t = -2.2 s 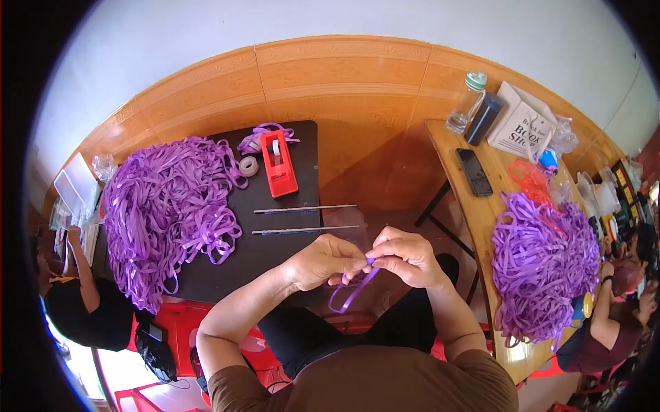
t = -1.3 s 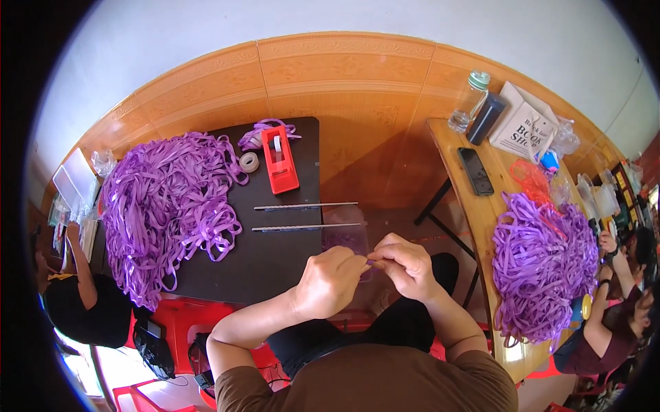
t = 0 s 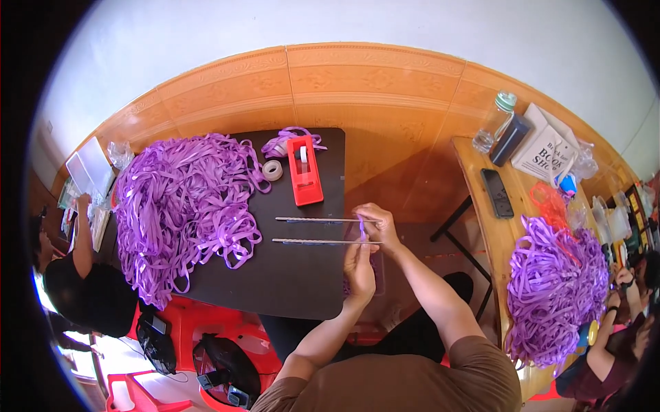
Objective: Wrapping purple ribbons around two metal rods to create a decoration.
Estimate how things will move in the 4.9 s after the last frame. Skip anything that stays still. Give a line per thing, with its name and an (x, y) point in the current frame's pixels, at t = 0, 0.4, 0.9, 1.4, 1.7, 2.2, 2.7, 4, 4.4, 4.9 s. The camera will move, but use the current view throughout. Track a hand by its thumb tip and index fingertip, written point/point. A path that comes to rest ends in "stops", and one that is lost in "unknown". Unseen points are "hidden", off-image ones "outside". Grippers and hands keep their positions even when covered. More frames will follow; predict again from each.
purple ribbon loop: (362, 231) (365, 247) (361, 260) (359, 277) (360, 277) (363, 284) (363, 269) (361, 236) (361, 252) (360, 256)
left hand: (365, 244)/(368, 237) (373, 275)/(376, 271) (366, 301)/(367, 298) (363, 305)/(359, 301) (362, 310)/(361, 313) (362, 318)/(366, 317) (351, 313)/(369, 319) (364, 255)/(368, 251) (364, 284)/(371, 284) (359, 300)/(368, 301)
right hand: (358, 219)/(355, 214) (353, 260)/(354, 258) (359, 316)/(356, 314) (359, 340)/(353, 336) (367, 323)/(364, 319) (366, 291)/(359, 280) (360, 259)/(359, 248) (360, 271)/(356, 274) (372, 286)/(369, 288) (367, 283)/(363, 275)

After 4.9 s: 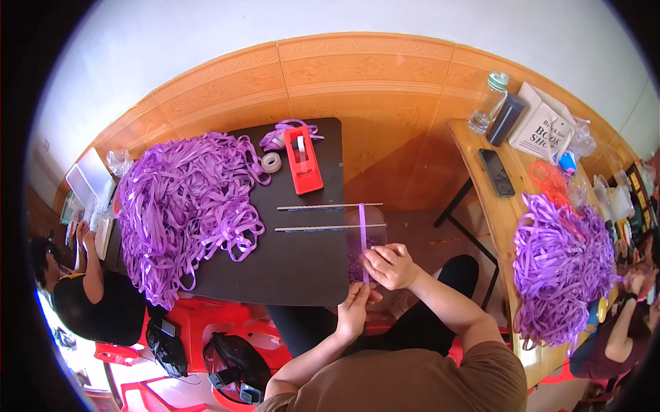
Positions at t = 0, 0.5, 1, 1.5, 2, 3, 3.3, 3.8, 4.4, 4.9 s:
purple ribbon loop: (363, 241) (365, 237) (361, 213) (358, 217) (359, 216) (361, 216) (361, 216) (361, 216) (363, 218) (364, 221)
left hand: (365, 286)/(374, 286) (373, 295)/(378, 289) (373, 256)/(373, 248) (361, 224)/(361, 215) (360, 229)/(366, 219) (359, 233)/(368, 225) (342, 230)/(365, 227) (326, 218)/(366, 226) (327, 222)/(366, 229) (330, 221)/(372, 224)
right hand: (371, 267)/(367, 260) (368, 248)/(365, 239) (354, 200)/(355, 203) (360, 219)/(353, 220) (369, 239)/(365, 234) (364, 233)/(360, 236) (365, 233)/(361, 235) (388, 220)/(385, 219) (302, 164)/(305, 170) (303, 174)/(304, 177)

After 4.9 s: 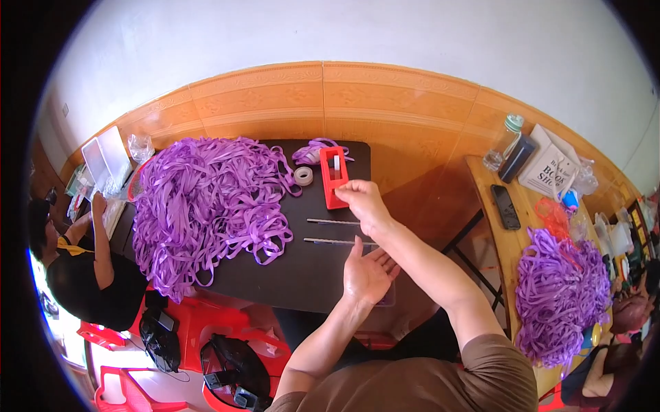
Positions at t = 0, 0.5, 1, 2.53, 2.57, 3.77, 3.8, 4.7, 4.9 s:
right hand: (336, 190)/(336, 193) (350, 205)/(355, 207) (397, 230)/(401, 235) (385, 239)/(399, 240) (385, 240)/(399, 242) (393, 233)/(400, 234) (388, 235)/(397, 236) (401, 229)/(406, 227) (401, 224)/(410, 220)

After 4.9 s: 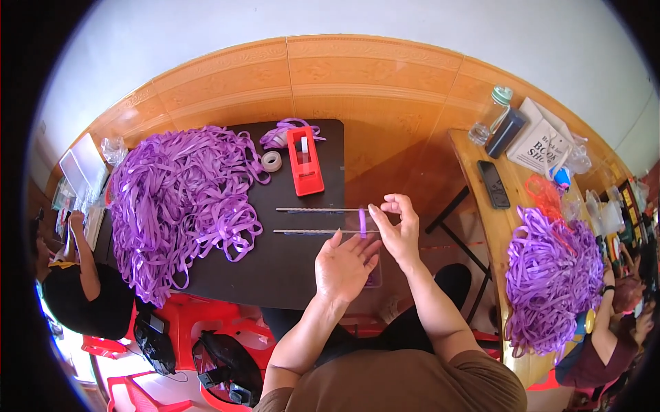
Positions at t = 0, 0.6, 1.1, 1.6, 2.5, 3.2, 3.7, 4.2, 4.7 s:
right hand: (377, 208)/(387, 203) (379, 222)/(381, 209) (362, 226)/(356, 214) (355, 217)/(355, 212) (363, 220)/(362, 204) (384, 198)/(354, 203) (389, 210)/(394, 206) (364, 219)/(365, 208) (370, 219)/(376, 210)

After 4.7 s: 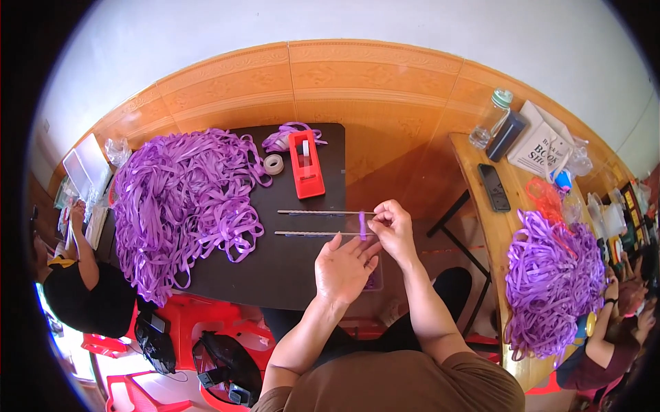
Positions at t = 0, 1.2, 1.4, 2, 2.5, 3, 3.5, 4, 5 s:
purple ribbon loop: (362, 226) (362, 229) (363, 229) (377, 231) (370, 250) hidden hidden hidden hidden
purple ribbon loop: hidden hidden hidden hidden hidden (227, 225) (219, 206) (155, 147) (160, 112)
left hand: (337, 236)/(367, 234) (350, 244)/(365, 238) (356, 241)/(369, 233) (385, 263)/(396, 250) (261, 242)/(263, 238) (242, 230)/(236, 216) (213, 197)/(205, 202) (113, 99)/(125, 97) (113, 54)/(124, 41)
right hand: (371, 222)/(377, 214) (361, 209)/(361, 203) (362, 213)/(361, 211) (370, 213)/(371, 210) (379, 232)/(378, 226) (403, 244)/(404, 241) (403, 248)/(403, 245) (402, 251)/(402, 248) (398, 252)/(399, 249)

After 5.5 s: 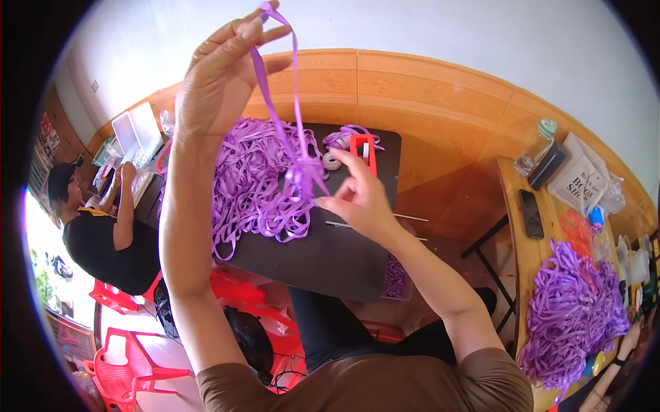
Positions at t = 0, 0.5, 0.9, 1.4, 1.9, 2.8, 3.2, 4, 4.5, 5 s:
purple ribbon loop: (280, 108) (252, 124) (257, 140) (343, 174) (456, 239) (491, 263) (438, 256) (443, 277) (445, 300) (436, 275)
left hand: (243, 28)/(260, 27) (170, 73)/(180, 65) (195, 76)/(205, 70) (316, 175)/(327, 168) (275, 197)/(280, 190) (268, 192)/(271, 176) (425, 254)/(431, 242) (441, 272)/(446, 279) (437, 286)/(439, 292) (432, 282)/(432, 276)
right hand: (325, 201)/(334, 156) (338, 182)/(334, 185) (339, 192)/(338, 177) (371, 160)/(356, 150) (533, 202)/(517, 185) (529, 227)/(514, 214) (451, 245)/(447, 230) (452, 272)/(450, 265) (448, 288)/(448, 281) (443, 276)/(443, 271)

